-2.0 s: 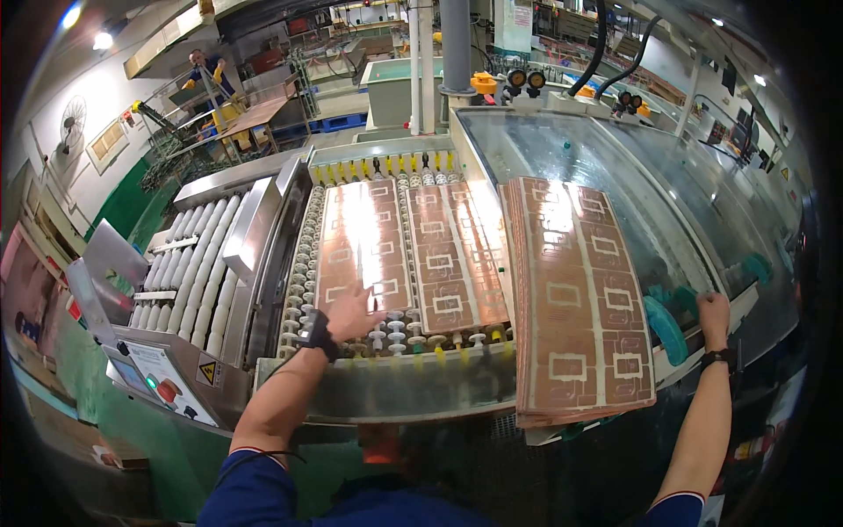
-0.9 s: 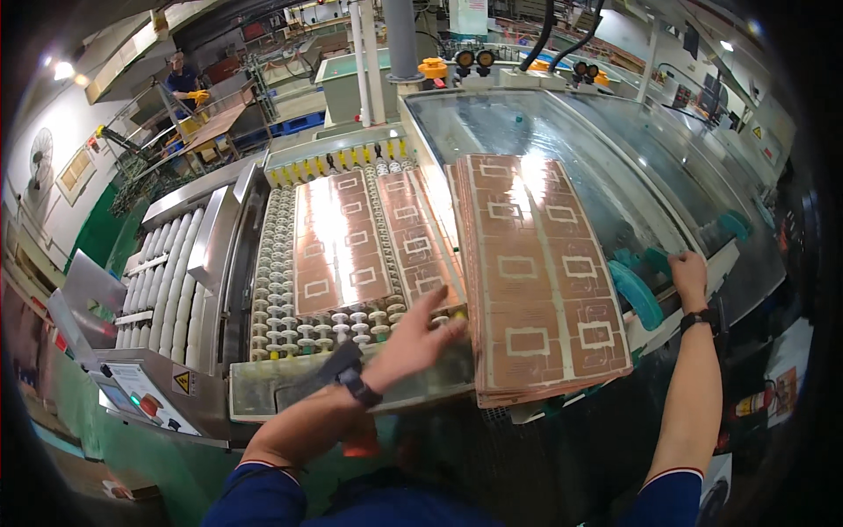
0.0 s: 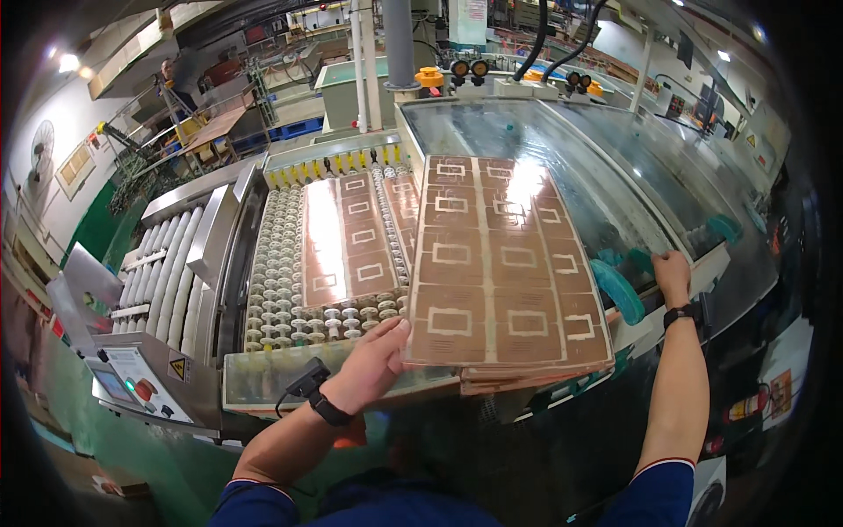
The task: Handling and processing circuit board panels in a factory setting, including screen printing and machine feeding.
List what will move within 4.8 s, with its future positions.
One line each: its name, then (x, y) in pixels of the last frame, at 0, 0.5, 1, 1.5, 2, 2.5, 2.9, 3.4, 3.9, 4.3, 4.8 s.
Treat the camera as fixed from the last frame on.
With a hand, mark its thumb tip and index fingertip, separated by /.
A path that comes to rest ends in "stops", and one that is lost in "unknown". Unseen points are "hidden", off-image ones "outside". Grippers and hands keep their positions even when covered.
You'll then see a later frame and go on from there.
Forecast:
copper circuit board panel: (346, 237) (346, 237) (346, 237) (364, 229) (371, 227) (398, 226) stops
copper circuit board panel: (490, 253) (492, 252) (492, 252) (492, 252) (492, 252) (486, 254) (333, 243) (302, 260) (312, 260) (328, 269) (328, 269)
copper circuit board panel: hidden hidden hidden hidden hidden hidden (531, 257) (531, 257) (531, 257) (531, 257) (511, 257)
left hand: (402, 322)/(422, 317) (415, 385)/(411, 374) (400, 363)/(400, 351) (361, 292)/(342, 285) (369, 289)/(350, 276) (408, 295)/(419, 291) (274, 287)/(285, 283) (262, 300)/(268, 298) (297, 302)/(288, 295) (372, 310)/(361, 299) (429, 322)/(431, 312)

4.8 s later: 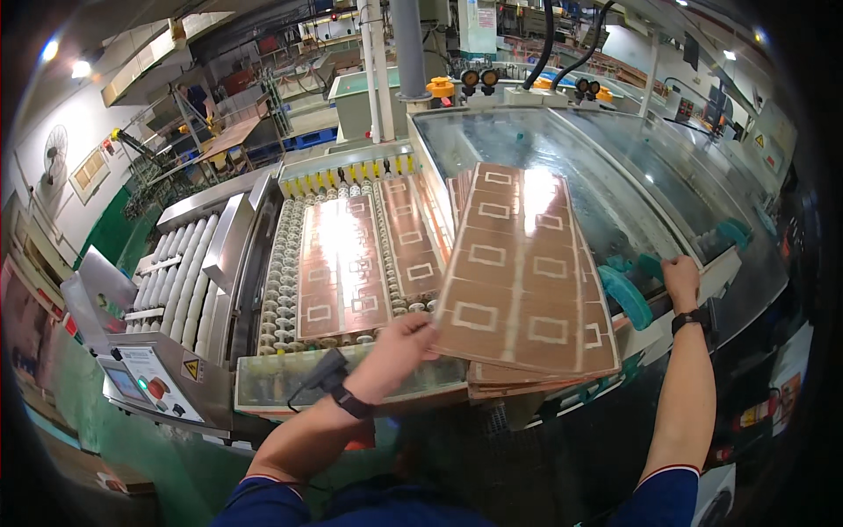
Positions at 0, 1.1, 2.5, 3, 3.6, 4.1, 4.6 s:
copper circuit board panel: (520, 263) (491, 277) stops
left hand: (439, 327)/(442, 318) (347, 371)/(328, 355) (336, 363)/(322, 354) (333, 366)/(325, 355) (332, 361)/(324, 352) (392, 303)/(386, 298) (399, 321)/(378, 299)

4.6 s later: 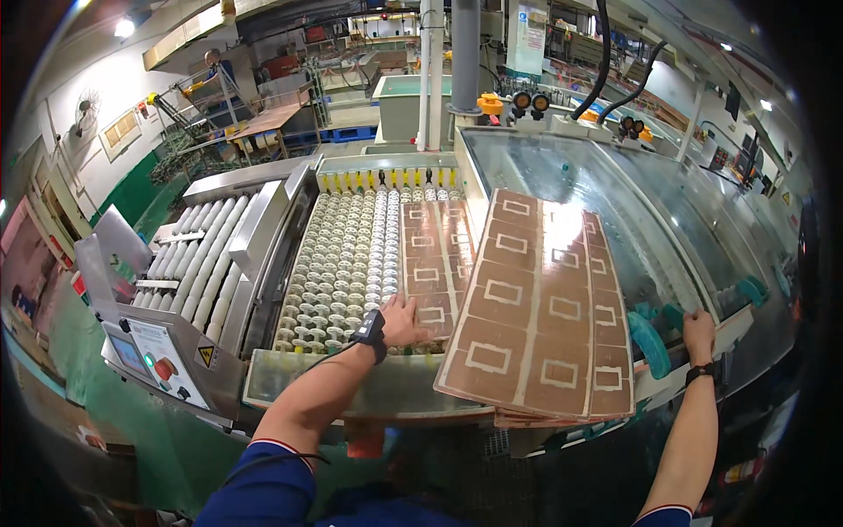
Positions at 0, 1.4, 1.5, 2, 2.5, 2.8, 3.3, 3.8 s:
copper circuit board panel: (539, 299) (394, 239) (376, 238) (383, 251) (393, 249) (409, 250) stops
copper circuit board panel: hidden (574, 305) (574, 305) (574, 305) (574, 305) (574, 305) (573, 305) (550, 300)
left hand: (429, 332)/(410, 306) (340, 279)/(349, 277) (331, 274)/(339, 272) (341, 284)/(334, 285) (379, 297)/(358, 284) (432, 310)/(416, 282) (509, 360)/(496, 327) (470, 335)/(472, 338)

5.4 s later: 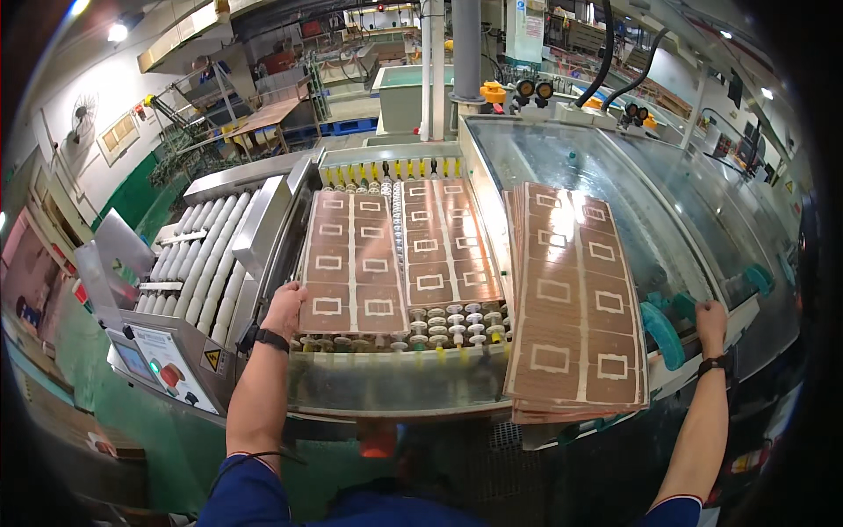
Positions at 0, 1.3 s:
copper circuit board panel: (352, 260) (383, 266)
left hand: (309, 291)/(314, 286) (519, 361)/(506, 320)

